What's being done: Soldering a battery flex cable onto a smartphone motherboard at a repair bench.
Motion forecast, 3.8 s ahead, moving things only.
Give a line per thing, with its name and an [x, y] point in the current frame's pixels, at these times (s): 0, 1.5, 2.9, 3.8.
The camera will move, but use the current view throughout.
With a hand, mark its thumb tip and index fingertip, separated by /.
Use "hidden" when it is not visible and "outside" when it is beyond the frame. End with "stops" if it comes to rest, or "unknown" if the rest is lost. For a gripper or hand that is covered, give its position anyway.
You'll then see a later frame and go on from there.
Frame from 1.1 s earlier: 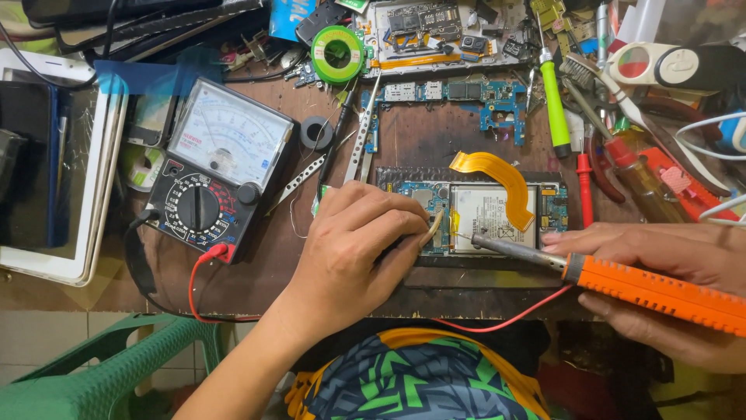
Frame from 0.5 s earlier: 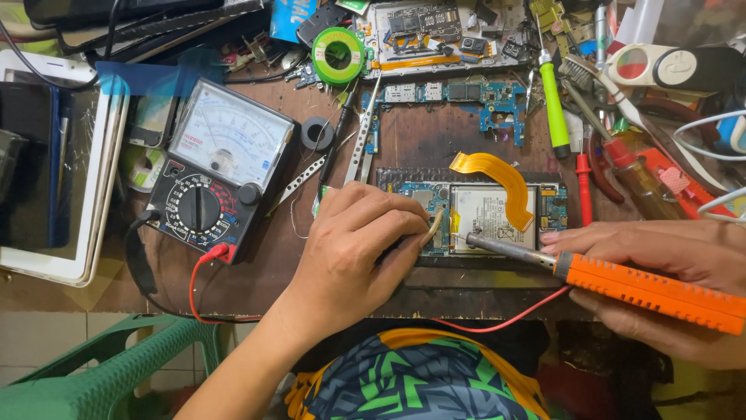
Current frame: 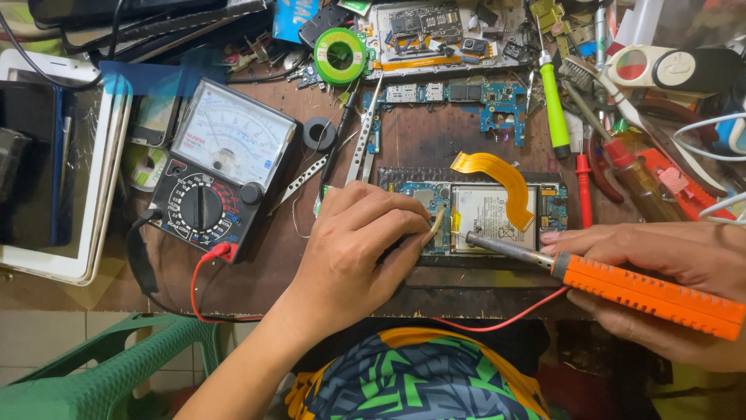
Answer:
orange-handled soldering iron: [607, 281] [599, 284] [597, 287] [593, 292]
right hand: [594, 303]/[568, 275] [591, 309]/[561, 279] [586, 310]/[560, 282] [578, 313]/[555, 285]

